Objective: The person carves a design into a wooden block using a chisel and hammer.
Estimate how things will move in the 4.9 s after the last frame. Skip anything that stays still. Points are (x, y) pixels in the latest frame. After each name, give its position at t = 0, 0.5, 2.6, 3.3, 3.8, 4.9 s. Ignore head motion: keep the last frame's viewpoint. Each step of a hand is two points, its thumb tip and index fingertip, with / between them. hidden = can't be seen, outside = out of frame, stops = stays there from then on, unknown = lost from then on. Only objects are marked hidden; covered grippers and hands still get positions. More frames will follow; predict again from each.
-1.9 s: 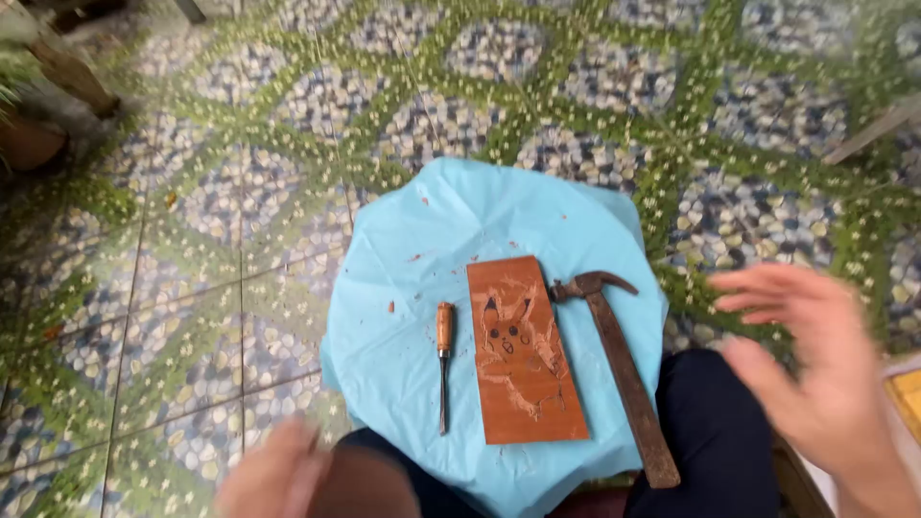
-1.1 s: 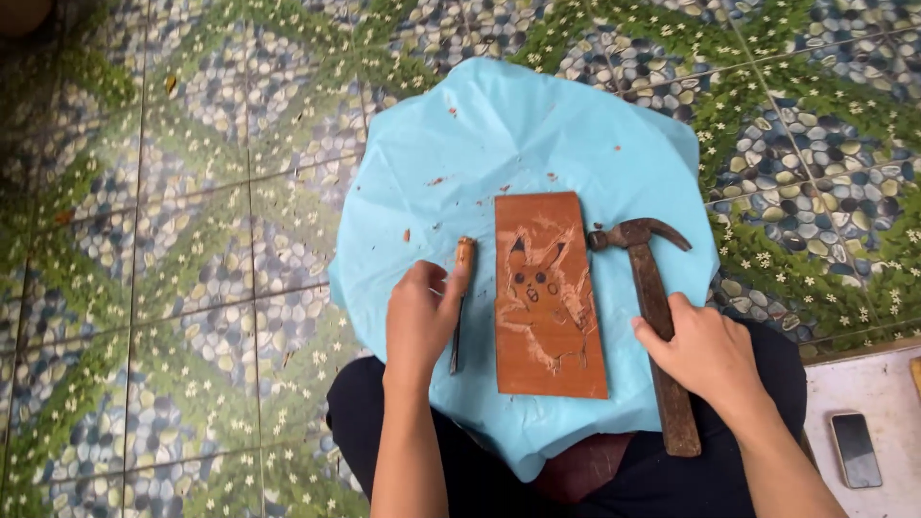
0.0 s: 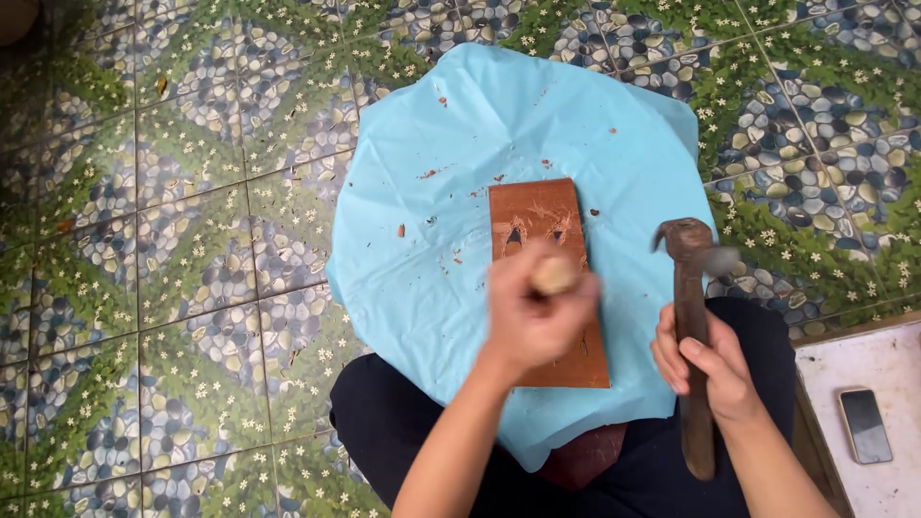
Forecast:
wood-handled chisel: (550, 278) (539, 233) (634, 323) (616, 313) (640, 308) (640, 293)
claw hammer: (692, 331) (758, 316) hidden hidden (747, 514) (749, 435)
left hand: (591, 278)/(564, 291) (574, 219)/(572, 245) (688, 304)/(654, 331) (673, 294)/(646, 327) (684, 300)/(685, 326) (685, 294)/(680, 314)
right hand: (681, 342)/(662, 333) (784, 308)/(755, 325) unknown

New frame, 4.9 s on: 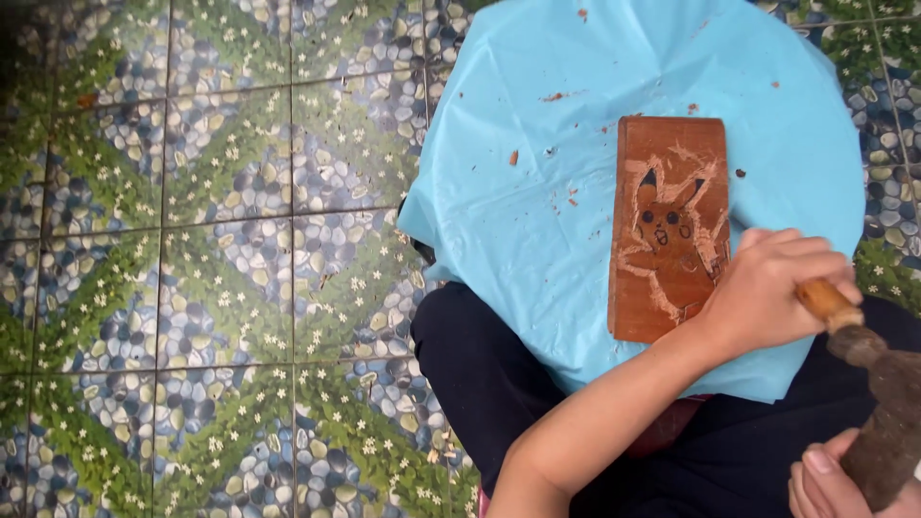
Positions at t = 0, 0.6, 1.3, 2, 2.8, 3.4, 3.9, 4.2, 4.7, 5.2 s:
wood-handled chisel: (789, 272) (797, 282) (802, 286) (796, 276) (803, 263) (809, 255) (810, 242) (854, 277) (589, 249) (574, 267)
claw hammer: (889, 439) outside outside outside (909, 461) (892, 499) (888, 441) (886, 409) (882, 359) (838, 324)
wooden block with Pikachu carving: (669, 229) (669, 229) (669, 229) (669, 229) (669, 229) (669, 229) (669, 229) (669, 229) (670, 226) (659, 253)
left hand: (844, 282)/(835, 302) (880, 279)/(840, 310) (884, 286)/(850, 317) (871, 266)/(834, 301) (854, 284)/(850, 292) (884, 248)/(838, 279) (899, 248)/(817, 257) outside/(870, 303) (653, 232)/(611, 210) (640, 264)/(592, 255)
right hand: (827, 466)/(835, 487) (886, 496)/(887, 514) (920, 505)/outside outside (856, 441)/(866, 480) (897, 466)/(890, 490) unknown

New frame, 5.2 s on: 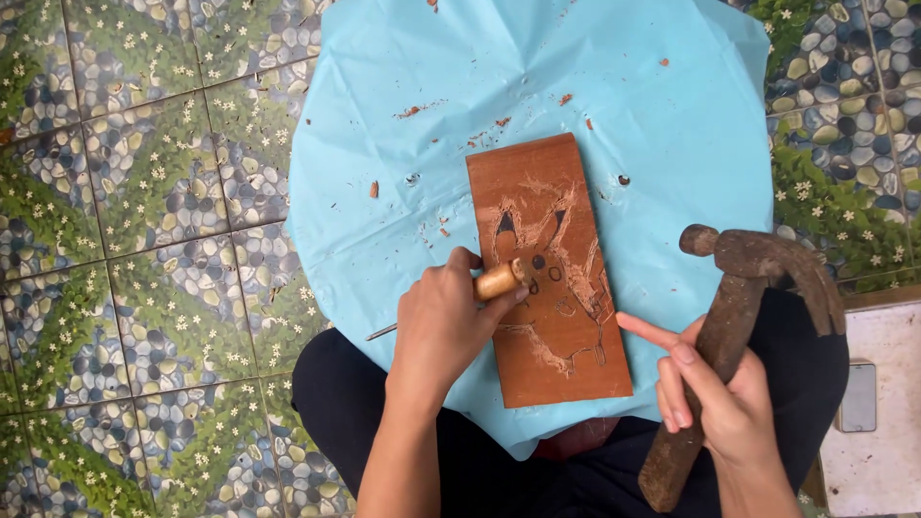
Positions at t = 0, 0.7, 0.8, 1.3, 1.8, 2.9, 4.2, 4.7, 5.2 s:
wood-handled chisel: (453, 298) (729, 297) (732, 287) (729, 269) (729, 271) (730, 256) (710, 258) (720, 267) (718, 260)
claw hammer: (715, 353) (852, 409) (852, 409) (856, 431) (852, 429) (857, 473) (877, 412) (905, 476) (905, 484)
left hand: (521, 290)/(475, 280) (779, 271)/(764, 300) (784, 271)/(767, 283) (780, 256)/(762, 262) (768, 248)/(759, 267) (833, 292)/(753, 250) (795, 279)/(751, 252) (809, 294)/(783, 250) (806, 283)/(777, 245)
right hand: (679, 348)/(671, 359) (891, 344)/(870, 359) (887, 345)/(872, 355) (910, 373)/(882, 376) (900, 364)/(876, 367) (919, 477)/(911, 475) (881, 401)/(868, 416) outside outside

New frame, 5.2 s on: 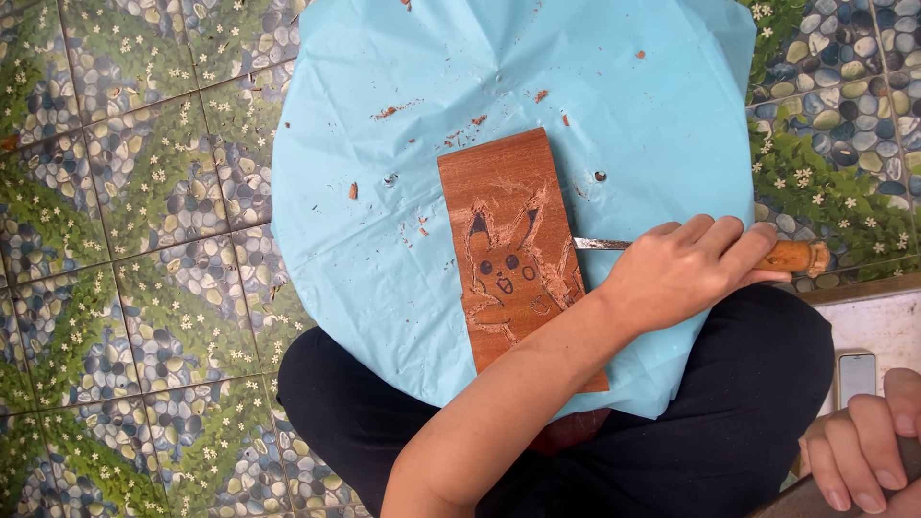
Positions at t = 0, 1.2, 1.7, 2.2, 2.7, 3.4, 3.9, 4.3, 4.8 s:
wood-handled chisel: (698, 250) (681, 245) (684, 251) (698, 247) (705, 240) (701, 250) (679, 249) (531, 222) (524, 241)
claw hammer: (878, 472) (823, 406) (824, 389) (829, 402) (862, 453) (861, 451) (844, 453) (851, 430) (832, 410)
left hand: (785, 272)/(756, 234) (757, 260)/(730, 230) (754, 264)/(737, 236) (785, 272)/(759, 224) (794, 266)/(764, 210) (784, 278)/(732, 238) (772, 277)/(713, 254) (565, 222)/(576, 221) (541, 219)/(546, 225)
right hand: (920, 455)/(908, 436) (816, 384)/(808, 403) (843, 360)/(828, 375) (852, 360)/(838, 377) outside/(907, 399) (868, 403)/(859, 429) (882, 403)/(864, 425) (879, 378)/(862, 396) (863, 369)/(845, 381)

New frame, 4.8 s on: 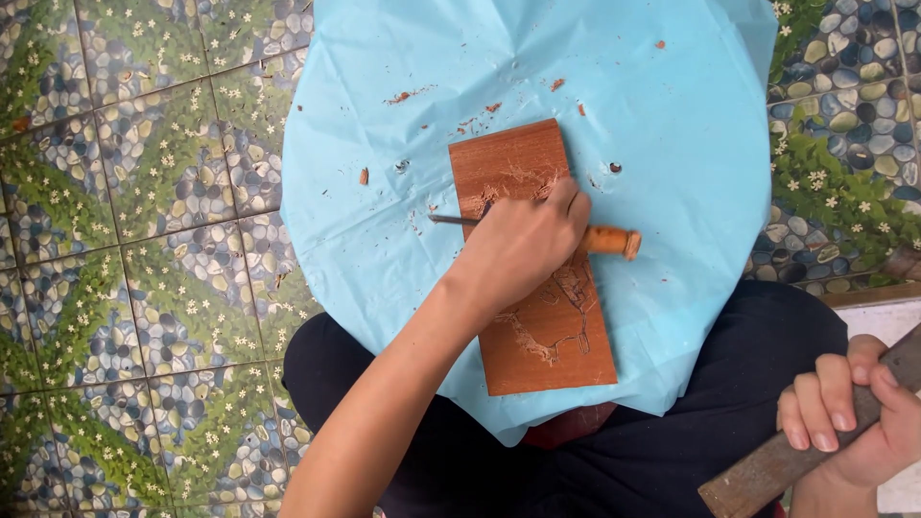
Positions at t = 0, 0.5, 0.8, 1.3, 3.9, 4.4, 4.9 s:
wood-handled chisel: (535, 232) (592, 146) (578, 151) (571, 153) (699, 332) (677, 321) (647, 326)
left hand: (554, 210)/(558, 217) (611, 108)/(595, 152) (595, 122)/(592, 153) (585, 125)/(588, 154) (780, 400)/(731, 333) (747, 394)/(698, 328) (723, 322)/(672, 331)

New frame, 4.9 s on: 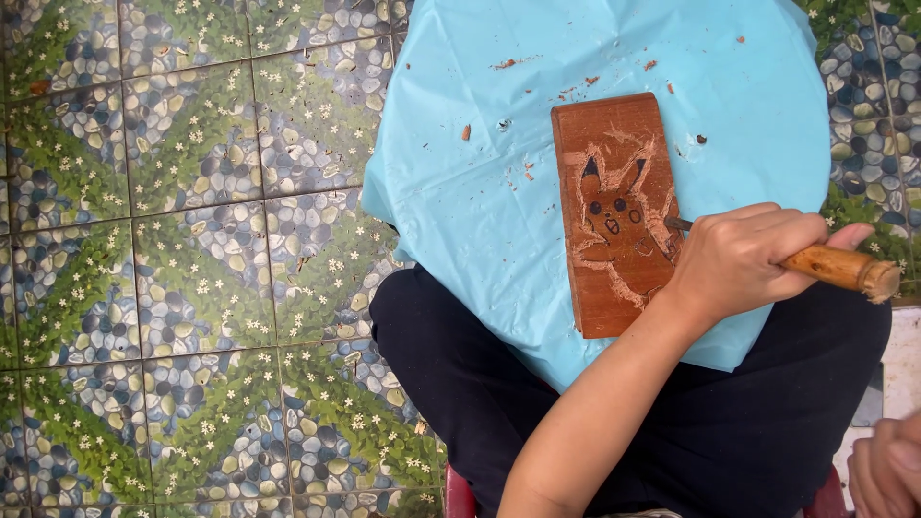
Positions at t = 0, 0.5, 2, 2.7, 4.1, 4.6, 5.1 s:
wood-handled chisel: (770, 252) (762, 255) (781, 247) (769, 242) (792, 236) (767, 243) (761, 246)
claw hammer: hidden (880, 496) (912, 500) (891, 482) outside (894, 461) (889, 459)
left hand: (859, 234)/(790, 258) (837, 219)/(786, 265) (878, 233)/(806, 257) (837, 199)/(795, 248) (877, 210)/(821, 236) (843, 206)/(785, 251) (864, 225)/(775, 257)
right hand: (896, 445)/(905, 489) (915, 517)/(908, 509) outside outside/(897, 491) outside (891, 447)/(889, 461) (862, 442)/(869, 451)

